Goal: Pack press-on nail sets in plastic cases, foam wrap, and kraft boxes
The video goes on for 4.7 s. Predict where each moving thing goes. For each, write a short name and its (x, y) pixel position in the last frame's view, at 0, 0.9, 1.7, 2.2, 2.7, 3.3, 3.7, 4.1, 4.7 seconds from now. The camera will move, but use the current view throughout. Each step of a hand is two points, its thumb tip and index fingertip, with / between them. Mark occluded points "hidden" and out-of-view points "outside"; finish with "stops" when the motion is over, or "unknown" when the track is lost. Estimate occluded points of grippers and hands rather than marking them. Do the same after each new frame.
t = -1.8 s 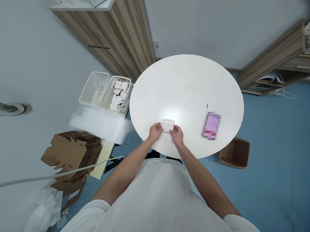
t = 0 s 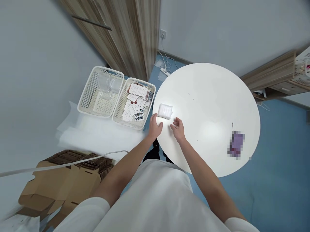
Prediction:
brown kraft mailer box: hidden (65, 187) (65, 187) (65, 187) (69, 187) (53, 201) (53, 205) (63, 197) (164, 159)
left hand: (161, 123)/(158, 113) (174, 165)/(174, 158) (136, 197)/(132, 191) (95, 197)/(94, 190) (85, 198)/(92, 193) (71, 221)/(79, 210) outside (73, 217)/(44, 227) (145, 165)/(141, 155)
right hand: (172, 125)/(176, 118) (191, 165)/(187, 160) (162, 180)/(159, 173) (130, 197)/(128, 188) (104, 192)/(105, 183) (76, 190)/(82, 171) (71, 196)/(62, 185) (79, 215)/(75, 192) (192, 185)/(192, 171)

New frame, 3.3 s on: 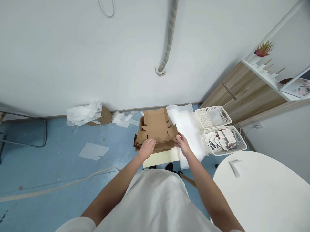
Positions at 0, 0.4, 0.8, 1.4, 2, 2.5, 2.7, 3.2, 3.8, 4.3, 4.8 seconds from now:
brown kraft mailer box: (156, 128) (158, 129) (170, 132) (228, 192) outside outside outside outside (253, 230) (255, 231) (251, 229)
left hand: (155, 144)/(157, 144) (150, 150)/(147, 141) (155, 143)/(147, 131) (199, 175)/(200, 167) (234, 209)/(235, 206) (241, 219)/(244, 207) outside/(238, 231) (228, 220)/(226, 225) (229, 219)/(228, 225) (228, 211)/(239, 200) (234, 206)/(232, 199)
right hand: (177, 137)/(177, 133) (176, 137)/(175, 129) (192, 149)/(194, 140) outside outside outside outside outside outside outside outside

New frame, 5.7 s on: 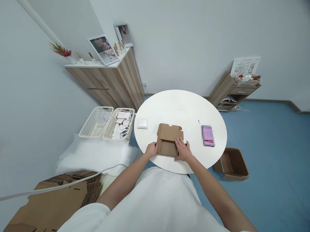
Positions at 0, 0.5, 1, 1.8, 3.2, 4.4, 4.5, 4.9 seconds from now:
brown kraft mailer box: (169, 141) (169, 142) (169, 141) (172, 141) (182, 139) (180, 136) stops
left hand: (158, 146)/(158, 147) (157, 149)/(157, 148) (165, 159)/(166, 139) (170, 159)/(170, 139) (173, 149)/(172, 147) (173, 149)/(171, 144) (174, 149)/(171, 144) (174, 150)/(168, 147)
right hand: (175, 160)/(175, 141) (175, 160)/(175, 141) (177, 160)/(174, 140) (189, 150)/(187, 145) (192, 147)/(194, 147) (188, 144)/(192, 145) (188, 144)/(192, 146) (191, 147)/(192, 144)

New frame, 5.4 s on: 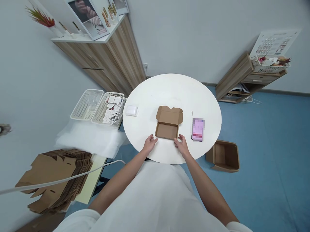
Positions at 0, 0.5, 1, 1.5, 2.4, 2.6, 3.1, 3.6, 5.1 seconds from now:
white foam-wrapped nail case: (131, 110) (131, 110) (132, 111) (136, 117) (167, 131) (167, 131) (167, 131) (165, 133) (165, 133)
left hand: (157, 138)/(153, 135) (137, 134)/(135, 132) (126, 111)/(124, 111) (132, 120)/(132, 117) (163, 135)/(164, 128) (163, 136)/(165, 133) (165, 142)/(167, 136) (162, 134)/(159, 125) (147, 118)/(156, 120)
right hand: (175, 138)/(179, 134) (154, 151)/(154, 150) (136, 113)/(140, 112) (138, 119)/(141, 118) (172, 136)/(171, 131) (172, 137)/(170, 132) (172, 141)/(169, 138) (176, 131)/(178, 125) (179, 133)/(178, 122)

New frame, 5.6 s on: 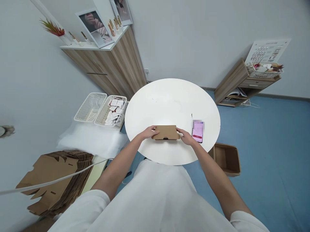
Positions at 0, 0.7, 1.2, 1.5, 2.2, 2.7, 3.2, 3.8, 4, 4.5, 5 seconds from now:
brown kraft mailer box: (165, 133) (166, 134) (166, 133) (168, 134) (168, 133) (168, 132) (168, 134) (169, 140) (169, 139) (170, 140) (207, 149)
left hand: (159, 130)/(159, 127) (157, 137)/(153, 134) (156, 140)/(156, 133) (157, 138)/(157, 131) (157, 134)/(158, 128) (157, 130)/(157, 128) (157, 136)/(157, 130) (161, 147)/(158, 139) (161, 142)/(158, 134) (161, 144)/(161, 135) (198, 153)/(194, 138)
right hand: (183, 138)/(176, 128) (177, 140)/(178, 135) (176, 143)/(178, 134) (180, 137)/(178, 131) (179, 134)/(179, 130) (180, 131)/(179, 130) (178, 136)/(179, 132) (174, 152)/(182, 144) (178, 146)/(184, 143) (176, 146)/(179, 144) (216, 160)/(219, 155)

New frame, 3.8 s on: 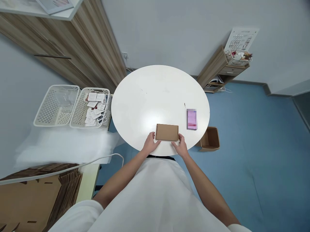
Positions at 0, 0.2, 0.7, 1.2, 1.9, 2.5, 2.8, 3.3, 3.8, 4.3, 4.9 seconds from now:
brown kraft mailer box: (167, 132) (167, 131) (168, 132) (203, 135) (242, 143) hidden hidden hidden hidden hidden hidden
white press-on nail card: hidden hidden hidden hidden hidden hidden hidden hidden (87, 111) (96, 112) (94, 112)
left hand: (160, 140)/(156, 133) (159, 135)/(154, 128) (159, 137)/(158, 128) (197, 140)/(192, 127) (226, 143)/(222, 131) (157, 133)/(154, 126) (135, 139)/(132, 135) (112, 144)/(110, 141) (87, 120)/(86, 118) (96, 115)/(94, 113) (96, 117)/(94, 113)
right hand: (174, 142)/(179, 134) (177, 137)/(181, 133) (175, 137)/(177, 134) (211, 143)/(213, 139) (236, 153)/(239, 151) (184, 133)/(184, 127) (152, 140)/(151, 135) (126, 138)/(125, 136) (96, 120)/(93, 117) (99, 114)/(106, 107) (97, 117)/(104, 110)

